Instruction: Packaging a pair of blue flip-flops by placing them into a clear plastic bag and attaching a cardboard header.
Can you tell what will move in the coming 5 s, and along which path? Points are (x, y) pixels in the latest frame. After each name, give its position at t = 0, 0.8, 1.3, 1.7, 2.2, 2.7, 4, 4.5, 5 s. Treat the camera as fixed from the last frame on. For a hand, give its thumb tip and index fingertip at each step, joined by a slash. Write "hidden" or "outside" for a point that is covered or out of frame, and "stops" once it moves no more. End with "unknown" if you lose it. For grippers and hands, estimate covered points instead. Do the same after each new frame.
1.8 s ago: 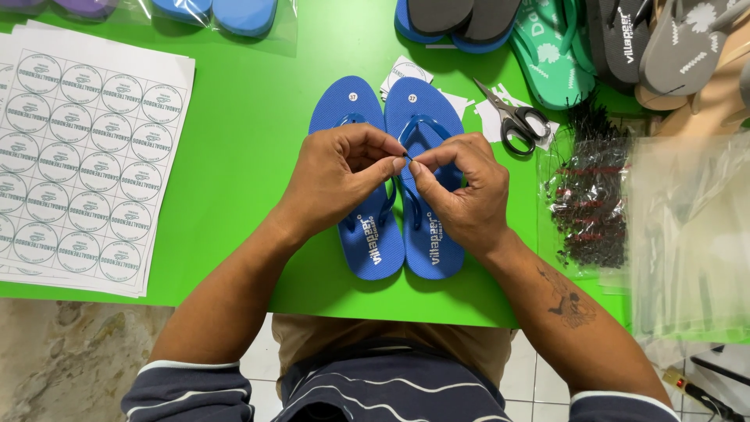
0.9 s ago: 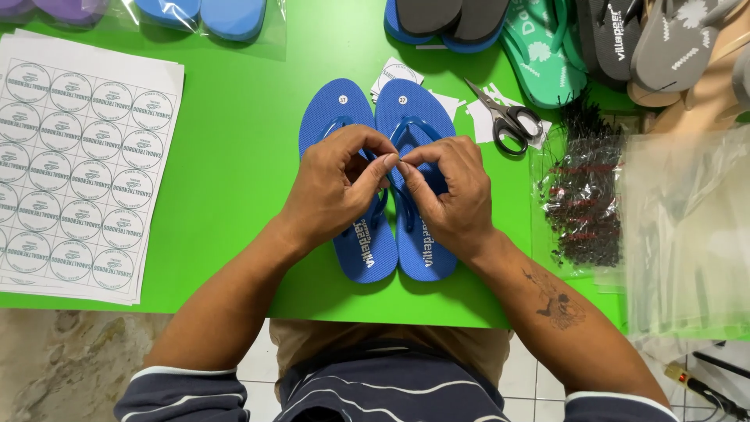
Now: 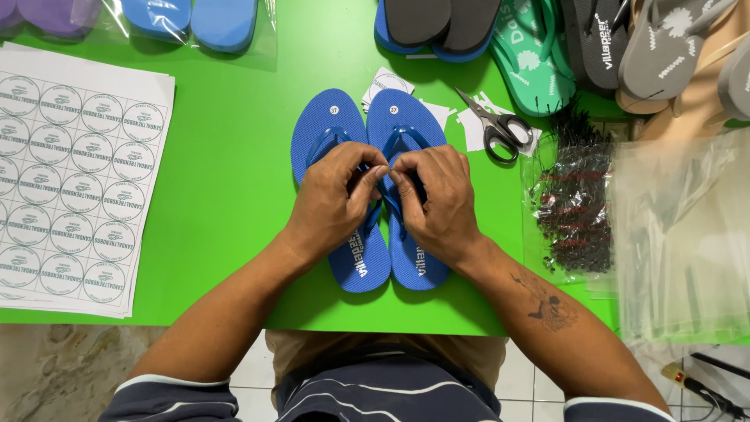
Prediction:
pair of blue flip-flops: (377, 188) (377, 188) (380, 187) (380, 190) (379, 189) (379, 188) (376, 181) (363, 125) (398, 79)
left hand: (380, 163)/(384, 164) (382, 160)/(384, 160) (383, 163)/(384, 169) (386, 164)/(383, 169) (385, 164)/(384, 169) (383, 162)/(384, 168) (381, 174)/(358, 184) (365, 115)/(347, 131) (402, 60)/(382, 81)
right hand: (394, 169)/(395, 173) (391, 170)/(393, 170) (394, 173)/(394, 175) (392, 175)/(393, 177) (393, 172)/(393, 171) (391, 173)/(391, 173) (430, 163)/(434, 155) (469, 166)/(477, 135) (462, 171)/(459, 153)

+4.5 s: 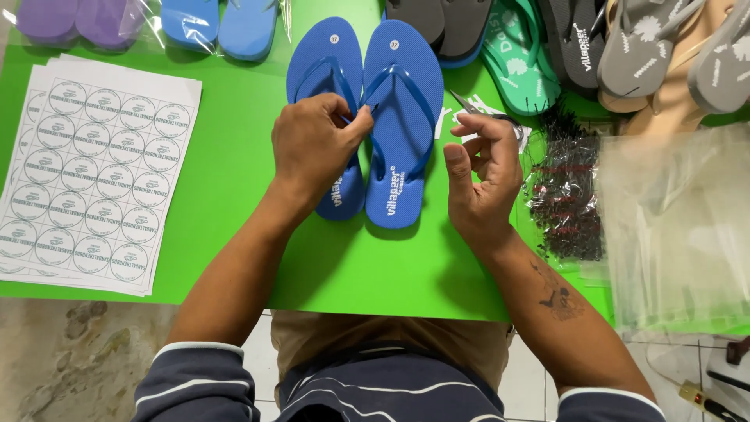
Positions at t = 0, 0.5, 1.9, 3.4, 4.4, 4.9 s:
pair of blue flip-flops: (366, 121) (398, 83) stops
clear plastic bag with white cardboard header: hidden hidden (705, 223) (715, 224) (716, 227) (602, 205)
left hand: (367, 108)/(351, 124) (401, 63)/(383, 82) (450, 221)/(420, 232) (595, 169)/(612, 162) (633, 212)/(609, 228) (509, 141)/(505, 149)
right hand: (456, 143)/(464, 119) (451, 148)/(448, 135) (635, 217)/(662, 209) (611, 224)/(628, 224) (655, 238)/(631, 231) outside/(745, 235)

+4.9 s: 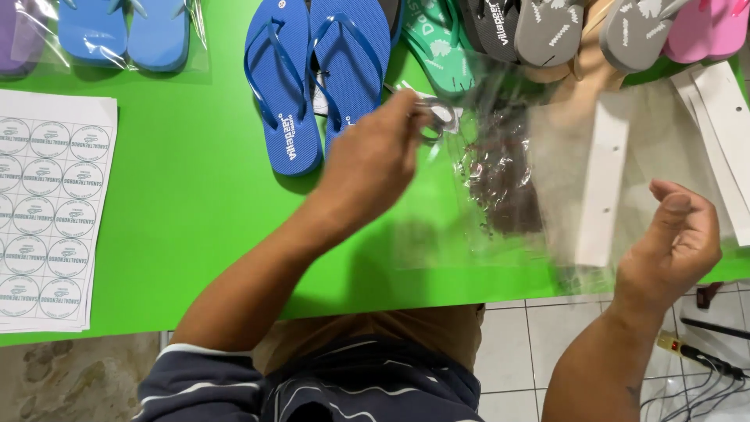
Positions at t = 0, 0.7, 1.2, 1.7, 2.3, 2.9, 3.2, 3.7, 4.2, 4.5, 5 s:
clear plastic bag with white cardboard header: (510, 176) (300, 138) (332, 119) (387, 98) (335, 133) (312, 157) (318, 158) (329, 142) (269, 199) (251, 209) (254, 209)
left hand: (422, 122)/(421, 131) (142, 83)/(158, 77) (180, 81)/(186, 122) (241, 150)/(246, 157) (195, 92)/(223, 102) (155, 75)/(183, 98) (169, 74)/(186, 121) (216, 123)/(215, 140) (321, 158)/(297, 118) (335, 166)/(300, 104) (318, 175)/(308, 111)
right hand: (683, 193)/(660, 188) (401, 131)/(413, 106) (469, 83)/(476, 128) (494, 79)/(491, 120) (456, 88)/(462, 129) (429, 103)/(435, 139) (437, 105)/(428, 131) (455, 100)/(442, 126) (361, 164)/(351, 139) (343, 204)/(335, 169) (347, 180)/(335, 151)

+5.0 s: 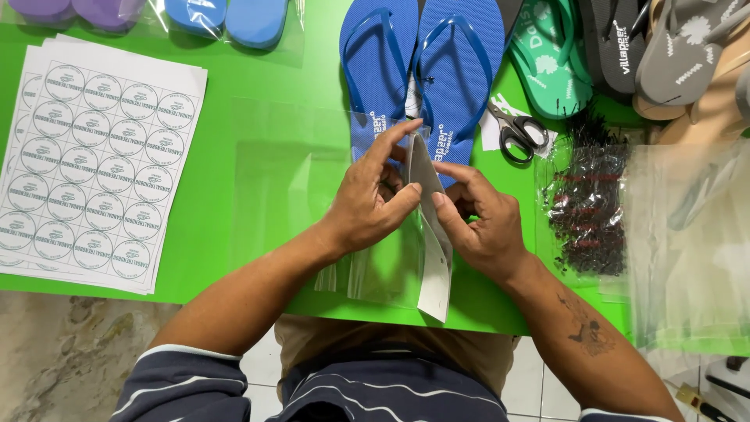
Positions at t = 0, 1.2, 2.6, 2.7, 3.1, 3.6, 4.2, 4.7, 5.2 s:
pair of blue flip-flops: (418, 79) (418, 79) (418, 79) (418, 79) (418, 79) (418, 79) (423, 66) (500, 45) (451, 59)
clear plastic bag with white cardboard header: (340, 209) (356, 203) (357, 231) (354, 232) (351, 246) (330, 253) stops
left hand: (414, 186)/(419, 119) (403, 189)/(417, 140) (444, 193)/(441, 139) (438, 183)/(442, 145) (445, 195)/(435, 175) (357, 95)/(336, 100) (394, 133)/(358, 124) (381, 114)/(375, 91) (406, 159)/(376, 89)
right hand: (442, 196)/(436, 165) (484, 164)/(456, 156) (483, 173)/(480, 167) (483, 175)/(480, 169) (468, 188)/(475, 194) (480, 152)/(500, 134) (447, 161)/(465, 130) (498, 124)/(535, 88) (472, 147)/(474, 111)

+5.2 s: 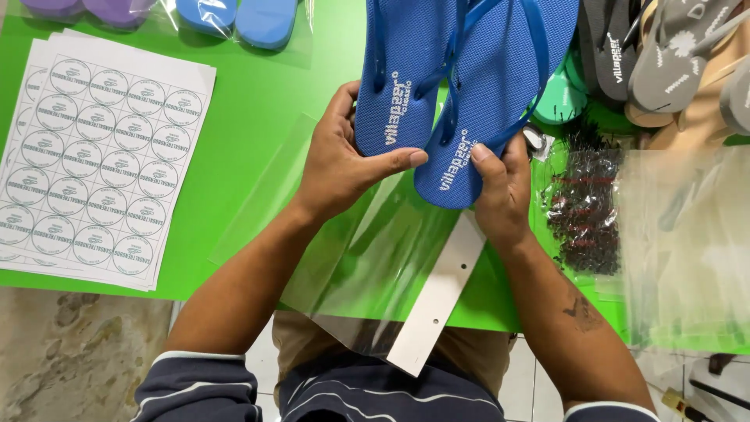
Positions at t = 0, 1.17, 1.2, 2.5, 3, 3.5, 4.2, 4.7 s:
pair of blue flip-flops: (461, 64) (462, 69) (462, 68) (504, 175) (613, 97) (630, 89) (630, 95) (603, 105)
clear plastic bag with white cardboard header: (352, 246) (352, 246) (352, 246) (352, 246) (361, 244) (325, 174) (325, 170) (317, 177)
left hand: (420, 157)/(391, 90) (432, 177)/(408, 159) (433, 177)/(409, 160) (403, 221)/(420, 186) (353, 166)/(346, 151) (331, 90)/(299, 55) (462, 190)/(428, 122) (433, 159)/(410, 123)
right hand: (480, 148)/(481, 114) (490, 137)/(493, 109) (489, 137)/(493, 108) (570, 146)/(565, 134) (707, 105)/(718, 77) (733, 109)/(747, 82) (744, 110)/(733, 91) (712, 110)/(722, 86)

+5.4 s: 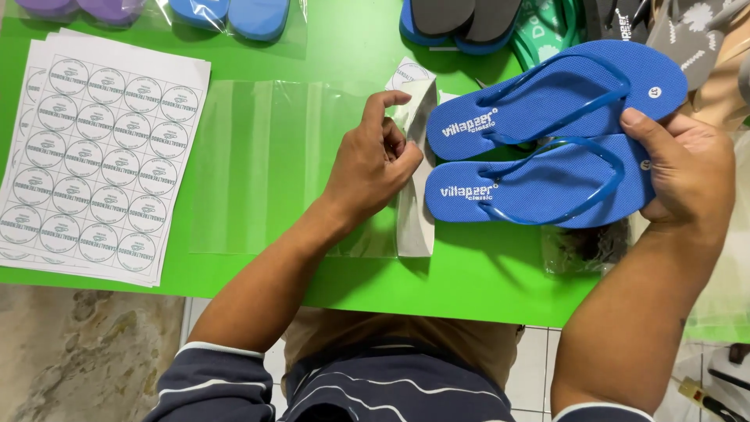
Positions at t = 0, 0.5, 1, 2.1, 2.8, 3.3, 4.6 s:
pair of blue flip-flops: (551, 141) (525, 142) (455, 164) (423, 186) (445, 163) (433, 158) (428, 155)
clear plastic bag with white cardboard header: (314, 170) (312, 168) (315, 181) (328, 181) (335, 144) (332, 142) (345, 139)
left hand: (412, 149)/(407, 103) (418, 154)/(419, 105) (419, 148)/(423, 96) (440, 160)/(463, 95) (427, 247)/(419, 181) (415, 235)/(430, 187) (469, 127)/(487, 66)
right hand: (626, 113)/(626, 106) (589, 116)/(596, 102) (506, 148)/(509, 143) (467, 169)/(481, 146) (499, 151)/(512, 138) (494, 145)/(510, 134) (498, 140)/(514, 129)

